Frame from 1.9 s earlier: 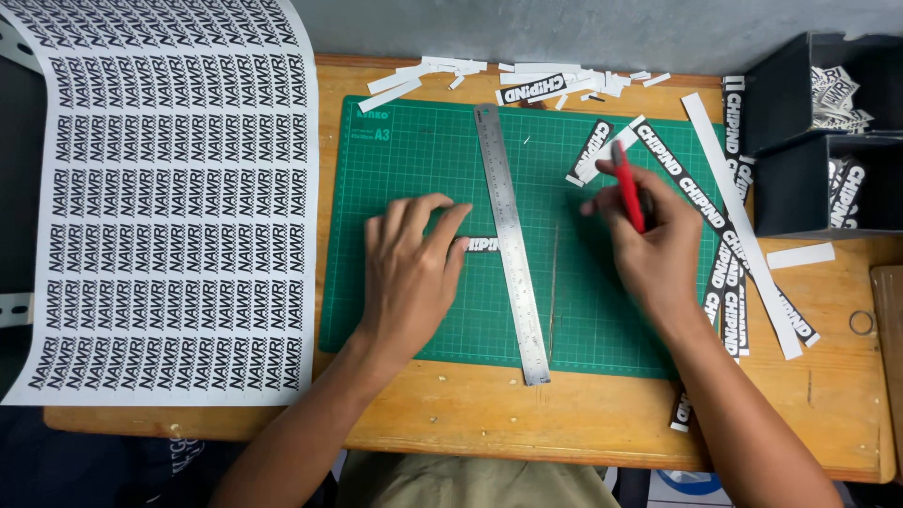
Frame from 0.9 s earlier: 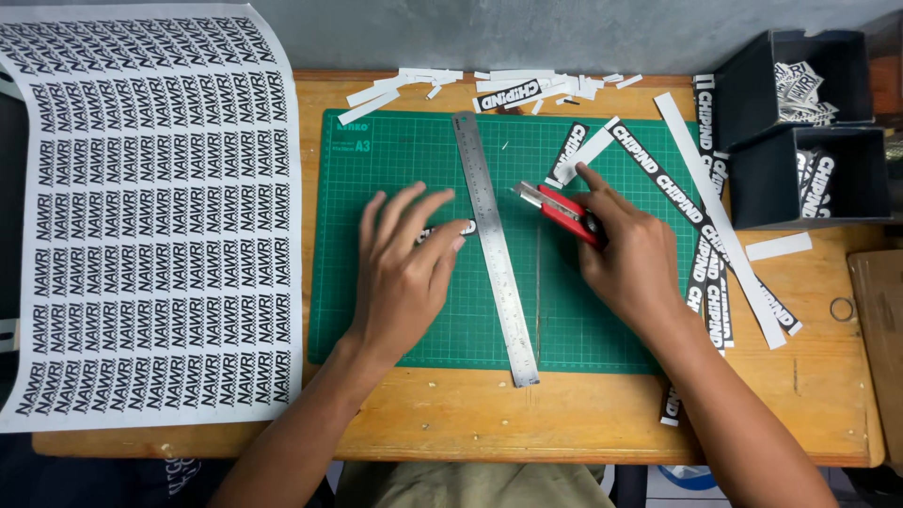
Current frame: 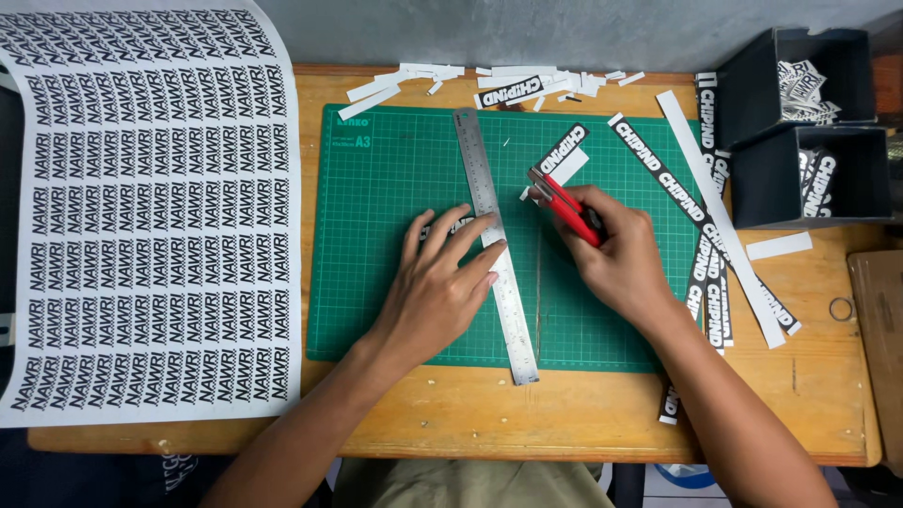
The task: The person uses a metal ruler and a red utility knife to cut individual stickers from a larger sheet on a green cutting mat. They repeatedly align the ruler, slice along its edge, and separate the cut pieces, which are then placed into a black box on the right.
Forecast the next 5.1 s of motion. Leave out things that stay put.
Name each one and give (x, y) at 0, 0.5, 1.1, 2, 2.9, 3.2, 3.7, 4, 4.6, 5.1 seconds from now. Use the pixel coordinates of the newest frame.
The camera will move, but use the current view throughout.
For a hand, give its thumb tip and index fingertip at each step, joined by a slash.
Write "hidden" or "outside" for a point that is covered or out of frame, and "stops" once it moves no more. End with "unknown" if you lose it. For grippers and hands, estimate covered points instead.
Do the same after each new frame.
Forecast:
red utility knife: (567, 207) (578, 182) (575, 167) (569, 208) (550, 220) (559, 216) (529, 250) (530, 252) (551, 224) (550, 220)
CHIPIND sticker with white end: (560, 152) (560, 152) (557, 154) (527, 230) (522, 230) (518, 237) (504, 241) stops
short white paper strip: (563, 171) (552, 182) (554, 180) (596, 164) stops
left hand: (492, 271)/(505, 247) (494, 274)/(503, 250) (497, 278)/(507, 252) (505, 277)/(498, 246) (533, 314)/(532, 259) (522, 292)/(521, 248) (490, 284)/(475, 218) (503, 279)/(483, 210) (513, 269)/(492, 212) (519, 276)/(498, 211)
right hand: (560, 227)/(549, 209) (575, 198)/(566, 173) (578, 187)/(570, 147) (562, 222)/(549, 189) (559, 231)/(539, 192) (546, 231)/(537, 203) (539, 262)/(513, 222) (538, 262)/(514, 221) (543, 246)/(545, 228) (535, 251)/(558, 236)

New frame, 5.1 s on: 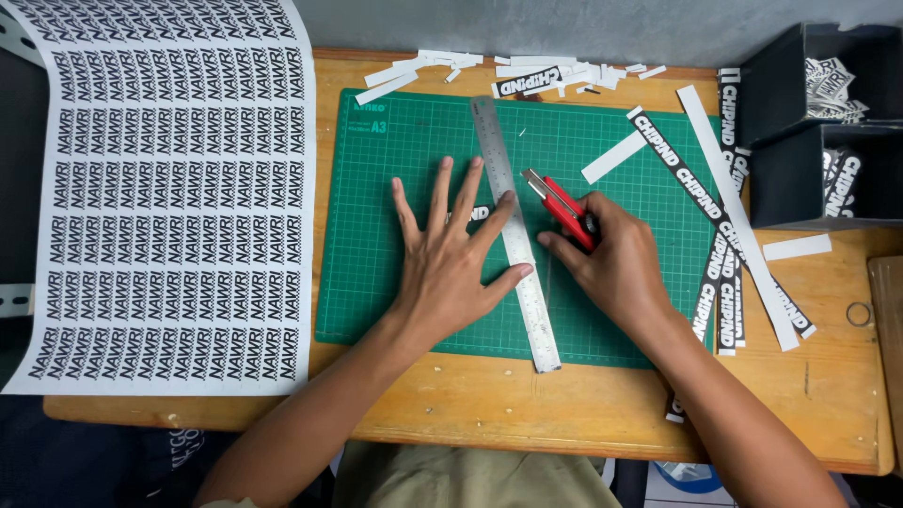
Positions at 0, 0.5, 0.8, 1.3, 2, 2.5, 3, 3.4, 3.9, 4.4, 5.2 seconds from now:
red utility knife: (564, 212) (552, 222) (549, 220) (564, 210) (606, 180) (595, 199) (554, 242) (552, 244) (552, 244) (546, 247) (558, 246)
right hand: (547, 243)/(571, 228) (540, 254)/(568, 231) (538, 254)/(567, 231) (544, 244)/(569, 231) (591, 211)/(614, 204) (583, 226)/(597, 195) (559, 273)/(550, 209) (560, 276)/(548, 207) (555, 277)/(544, 209) (545, 279)/(538, 213) (568, 276)/(547, 208)

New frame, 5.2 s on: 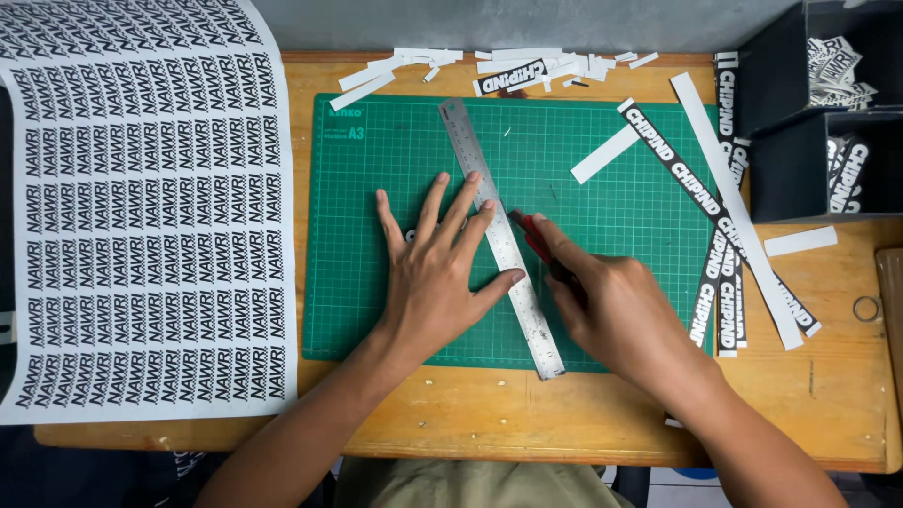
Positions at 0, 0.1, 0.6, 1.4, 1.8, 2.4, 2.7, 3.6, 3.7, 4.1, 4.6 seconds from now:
metal ruler: (501, 240) (500, 239) (499, 242) (487, 259) (485, 262) (483, 264) (483, 264) (483, 264) (482, 264) (532, 216) (540, 214)
red utility knife: (547, 253) (548, 252) (558, 246) (554, 219) stops
CHIPIND sticker with white end: hidden hidden (511, 238) (503, 238) (520, 238) (514, 271) (516, 271) (478, 229) (457, 213) (435, 212) (468, 250)
left hand: (524, 271)/(493, 209) (524, 271)/(493, 209) (522, 274)/(490, 211) (507, 294)/(474, 232) (513, 281)/(482, 225) (505, 261)/(496, 274) (504, 265)/(496, 268) (464, 244)/(456, 255) (443, 229)/(435, 240) (427, 226)/(409, 237) (455, 266)/(417, 279)
right hand: (559, 283)/(535, 213) (566, 282)/(538, 214) (572, 277)/(551, 208) (507, 220)/(496, 202) (527, 201)/(530, 213) (540, 234)/(537, 244) (607, 190)/(594, 221) (528, 236)/(536, 229) (487, 279)/(504, 236) (562, 251)/(568, 201) (572, 254)/(570, 215)

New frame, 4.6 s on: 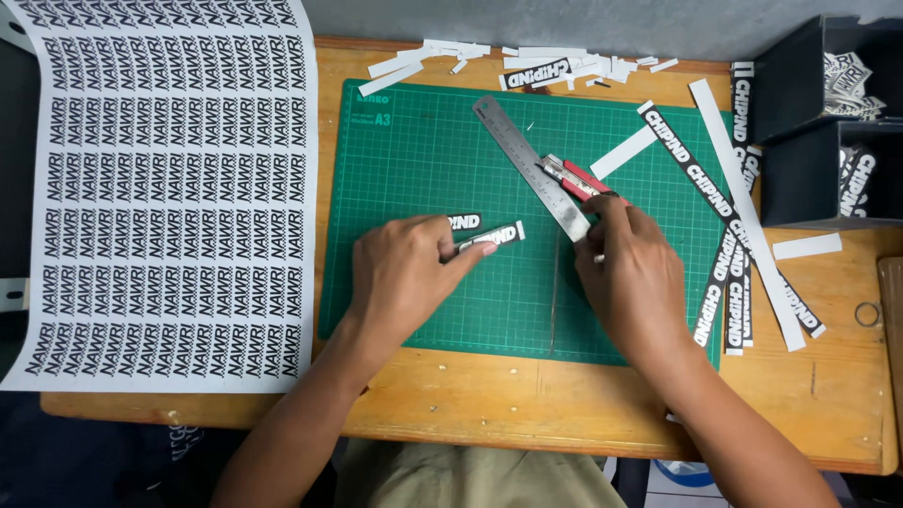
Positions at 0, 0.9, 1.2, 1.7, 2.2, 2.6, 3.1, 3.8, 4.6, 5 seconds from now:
metal ruler: (562, 207) (561, 208) (579, 194) (530, 234) (529, 234) (528, 232) (522, 233) (527, 222) stops
red utility knife: (594, 190) (594, 190) (594, 190) (594, 190) (604, 185) (596, 170) (585, 171) (587, 173) (593, 225) (571, 242)
CHIPIND sticker with white end: (490, 238) (506, 239) (504, 235) (514, 227) (506, 229) stops
left hand: (476, 254)/(439, 264) (480, 256)/(490, 251) (483, 245)/(505, 242) (501, 271)/(513, 242) (530, 278)/(531, 228) (544, 311)/(535, 239) (567, 311)/(531, 240) (568, 298)/(531, 213) (560, 298)/(531, 234) (554, 304)/(529, 237)
right hand: (588, 250)/(589, 210) (596, 246)/(593, 202) (610, 235)/(600, 181) (540, 269)/(531, 243) (596, 206)/(609, 172) (587, 196)/(608, 170) (576, 200)/(598, 172) (576, 201)/(592, 173) (582, 258)/(584, 205) (576, 279)/(562, 223)

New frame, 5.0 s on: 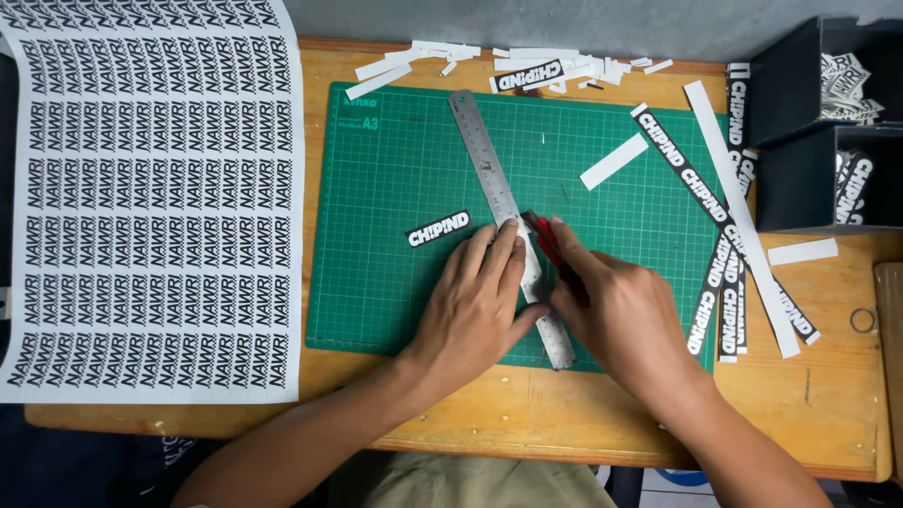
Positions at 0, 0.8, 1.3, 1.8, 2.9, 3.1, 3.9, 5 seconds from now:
red utility knife: (557, 255) (600, 227) (601, 225) (599, 224) (551, 253) (545, 256) (562, 268) (551, 266)
right hand: (568, 287)/(553, 229) (605, 259)/(602, 201) (605, 254)/(603, 198) (601, 256)/(601, 197) (566, 292)/(553, 231) (564, 293)/(542, 232) (575, 296)/(559, 228) (562, 305)/(554, 239)

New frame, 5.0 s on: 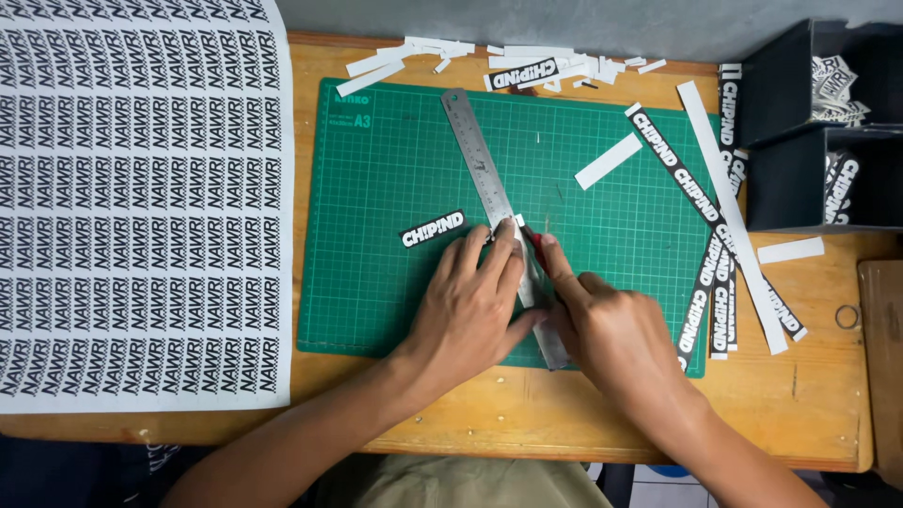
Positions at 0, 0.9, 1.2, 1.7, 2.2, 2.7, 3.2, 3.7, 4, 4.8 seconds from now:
metal ruler: (506, 230) (503, 233) (502, 233) (500, 237) (465, 294) stops
red utility knife: (547, 265) (566, 255) (560, 259) (574, 241) (602, 207) stops
trimmed CHIPIND sticker: (432, 229) (432, 229) (432, 229) (432, 229) (394, 239) stops
CHIPIND sticker with white end: (491, 231) (492, 233) (492, 232) (494, 231) (492, 235) (487, 235) (507, 226) (504, 254) (506, 254) (487, 261)
left hand: (544, 310)/(517, 244) (546, 315)/(512, 250) (546, 315)/(511, 252) (545, 322)/(508, 262) (470, 275)/(447, 273) (431, 283)/(425, 263) (489, 268)/(453, 180) (509, 271)/(497, 285) stops
right hand: (557, 304)/(550, 238) (578, 284)/(555, 217) (575, 290)/(551, 223) (590, 270)/(569, 206) (609, 232)/(612, 185) (528, 249)/(506, 208) (537, 244)/(540, 199) (539, 274)/(536, 238) (538, 281)/(544, 223) (554, 266)/(560, 202)

